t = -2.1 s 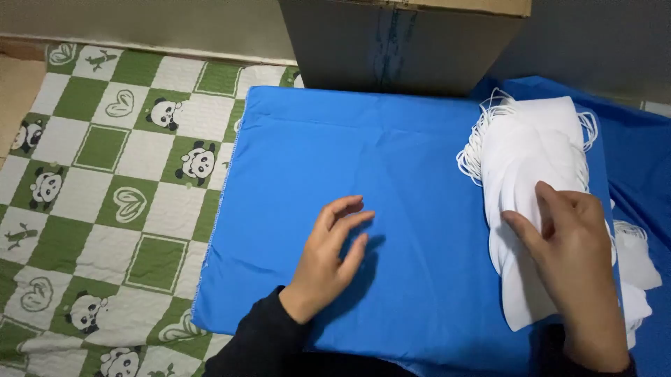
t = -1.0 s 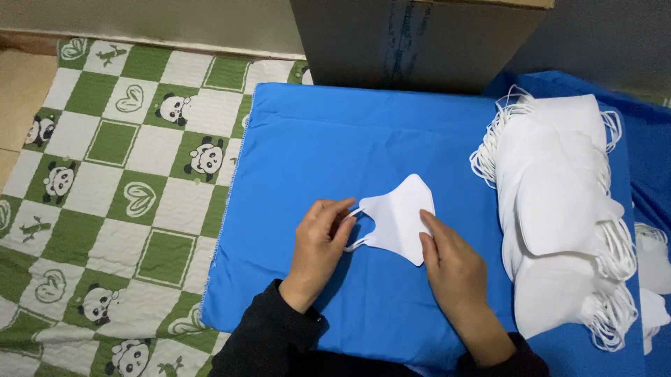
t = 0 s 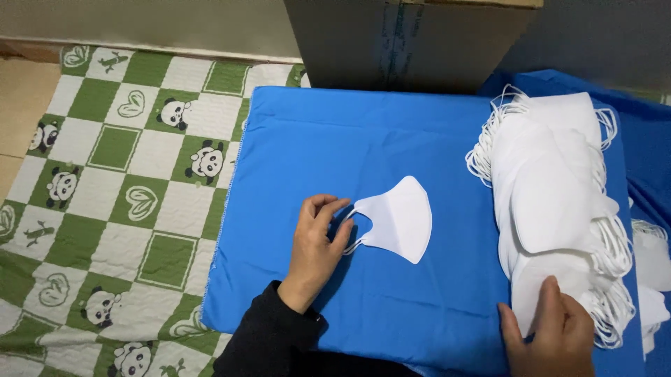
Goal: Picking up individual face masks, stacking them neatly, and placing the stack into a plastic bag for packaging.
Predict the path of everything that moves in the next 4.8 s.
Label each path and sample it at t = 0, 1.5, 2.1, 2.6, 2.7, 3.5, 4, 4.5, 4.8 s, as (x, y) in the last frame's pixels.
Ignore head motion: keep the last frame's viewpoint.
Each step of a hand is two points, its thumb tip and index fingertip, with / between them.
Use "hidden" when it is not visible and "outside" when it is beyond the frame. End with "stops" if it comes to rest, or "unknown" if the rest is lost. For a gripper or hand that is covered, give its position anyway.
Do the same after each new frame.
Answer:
white face mask: (545, 289) (400, 208) (395, 217) stops
white face mask: hidden (541, 289) (541, 289) (541, 289) (541, 289) (541, 289) (541, 287) (561, 290) (458, 322)
left hand: (353, 223)/(348, 201) (351, 221)/(353, 202) (344, 224)/(351, 205) (348, 233)/(350, 208) (351, 233)/(351, 209) (344, 228)/(347, 209) (352, 229)/(348, 203) (356, 233)/(355, 209) (378, 298)/(389, 225)
right hand: (501, 316)/(547, 284) (427, 225)/(438, 195) (422, 234)/(425, 206) (422, 235)/(420, 210) (421, 233)/(420, 212) (423, 239)/(424, 214) (492, 311)/(554, 276) (541, 335)/(541, 314) (492, 355)/(478, 340)

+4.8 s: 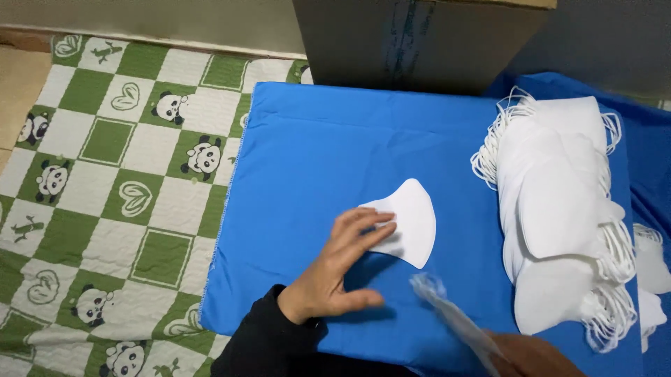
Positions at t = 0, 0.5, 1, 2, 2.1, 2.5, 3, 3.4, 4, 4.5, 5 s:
white face mask: (461, 325) (413, 225) (404, 225) (409, 223) (409, 223) (409, 223) (409, 223) (409, 223) hidden hidden hidden
white face mask: hidden (559, 294) (559, 294) (559, 294) (559, 294) (552, 293) (549, 319) (435, 290) (409, 225) (402, 225) (401, 226)
left hand: (387, 305)/(397, 229) (350, 225)/(352, 201) (352, 230)/(356, 212) (358, 232)/(353, 204) (359, 229)/(353, 201) (362, 230)/(357, 205) (364, 233)/(361, 208) (365, 305)/(400, 244) (354, 232)/(354, 208) (351, 232)/(350, 210) (348, 229)/(353, 212)
right hand: (495, 358)/(480, 342) (441, 243)/(459, 202) (430, 242)/(437, 213) (454, 259)/(467, 230) (486, 284)/(506, 256) (511, 312)/(563, 282) (530, 341)/(534, 304) (471, 309)/(487, 273) (437, 234)/(445, 203) (431, 232)/(427, 208) (430, 230)/(426, 212)

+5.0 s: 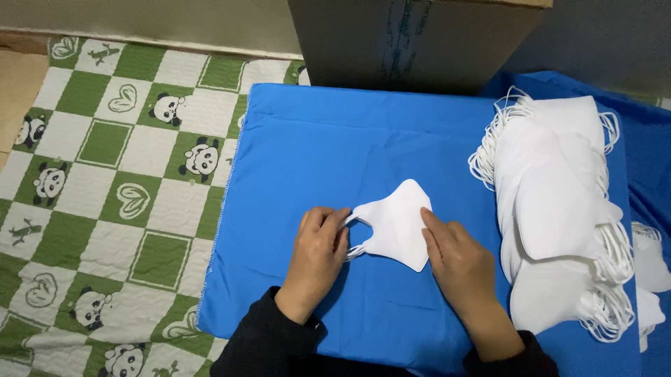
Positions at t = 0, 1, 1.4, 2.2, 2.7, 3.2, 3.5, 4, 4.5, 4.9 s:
white face mask: (547, 293) (554, 288) (508, 318) (408, 223) stops
white face mask: hidden hidden hidden (551, 296) (551, 296) (551, 296) (551, 296) (551, 296) (550, 291) (566, 291)
left hand: (344, 229)/(350, 211) (356, 231)/(353, 207) (372, 251)/(370, 218) (353, 231)/(355, 211) (351, 231)/(353, 212) (351, 234)/(352, 211) (349, 233)/(351, 211) (346, 226)/(335, 198) (342, 225)/(335, 198) (347, 228)/(345, 206)
right hand: (426, 228)/(422, 210) (518, 323)/(546, 293) (523, 319)/(526, 336) (437, 243)/(453, 203) (428, 243)/(434, 212) (430, 242)/(430, 217) (429, 241)/(432, 216) (507, 316)/(566, 289) (511, 327)/(547, 294) (552, 338)/(554, 322)

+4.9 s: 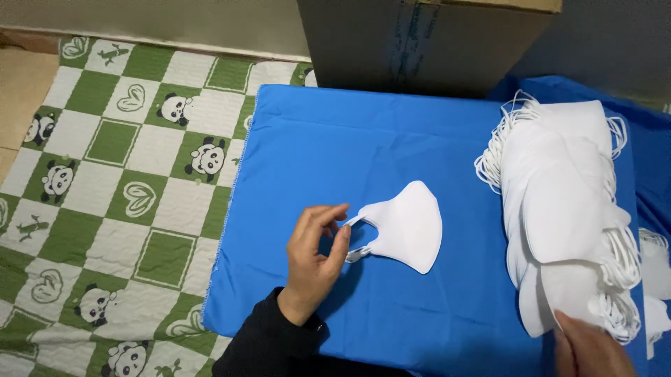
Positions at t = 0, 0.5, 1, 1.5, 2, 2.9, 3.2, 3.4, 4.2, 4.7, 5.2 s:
white face mask: (568, 293) (436, 294) (407, 227) (403, 224) (403, 224) (405, 226) (405, 226) (405, 226) (405, 226) hidden hidden
white face mask: hidden hidden (551, 297) (551, 297) (551, 297) (555, 289) (563, 289) (567, 293) (428, 249) (408, 228) (404, 226)
left hand: (349, 229)/(348, 207) (385, 330)/(407, 249) (356, 231)/(356, 212) (356, 233)/(354, 210) (354, 234)/(355, 213) (353, 226)/(350, 209) (354, 228)/(352, 210) (354, 229)/(353, 212) (373, 257)/(376, 223) (358, 233)/(361, 215) (354, 231)/(356, 214)
right hand: (554, 340)/(556, 324) (477, 319)/(477, 299) (438, 248)/(448, 216) (430, 245)/(436, 220) (430, 243)/(429, 220) (513, 319)/(547, 286) (536, 328)/(542, 299) (546, 333)/(545, 321) (465, 271)/(479, 235) (437, 244)/(443, 216) (431, 242)/(436, 216)

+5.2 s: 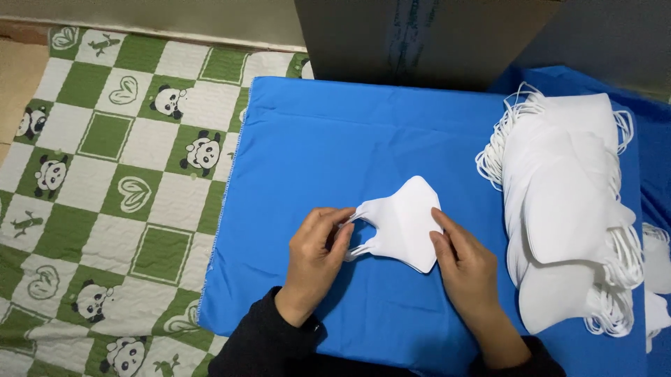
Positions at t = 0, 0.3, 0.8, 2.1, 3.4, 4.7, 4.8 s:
white face mask: (554, 296) (554, 296) (554, 296) (571, 290) (409, 226) stops
right hand: (431, 239)/(436, 212) (433, 237)/(436, 213) (436, 241)/(445, 213) (550, 323)/(551, 307) (445, 243)/(456, 211) (468, 261)/(480, 233) (503, 286)/(521, 262)

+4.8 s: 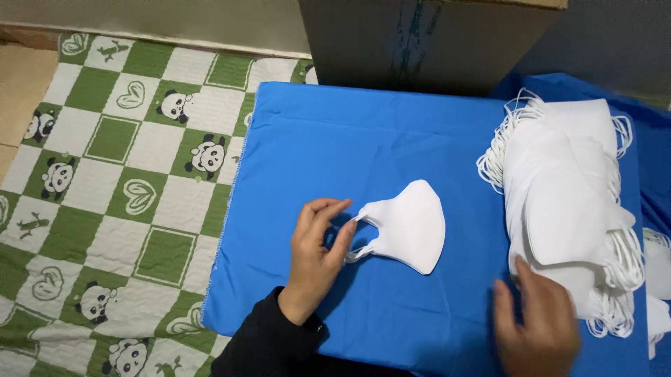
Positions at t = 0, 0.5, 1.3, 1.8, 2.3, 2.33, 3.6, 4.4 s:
white face mask: (567, 285) (551, 289) (435, 281) (410, 224) (405, 226) (404, 226) (410, 226) (410, 226)
white face mask: hidden hidden hidden (551, 292) (551, 292) (551, 292) (553, 286) (444, 330)
left hand: (355, 226)/(351, 203) (340, 228)/(342, 214) (374, 330)/(397, 237) (353, 230)/(354, 208) (350, 231)/(353, 211) (351, 232)/(353, 211) (353, 227)/(351, 209) (374, 293)/(388, 234)
right hand: (502, 288)/(520, 264) (515, 316)/(558, 284) (474, 308)/(494, 269) (441, 243)/(452, 209) (432, 244)/(438, 216) (432, 244)/(437, 216) (511, 307)/(547, 278) (494, 357)/(482, 332)

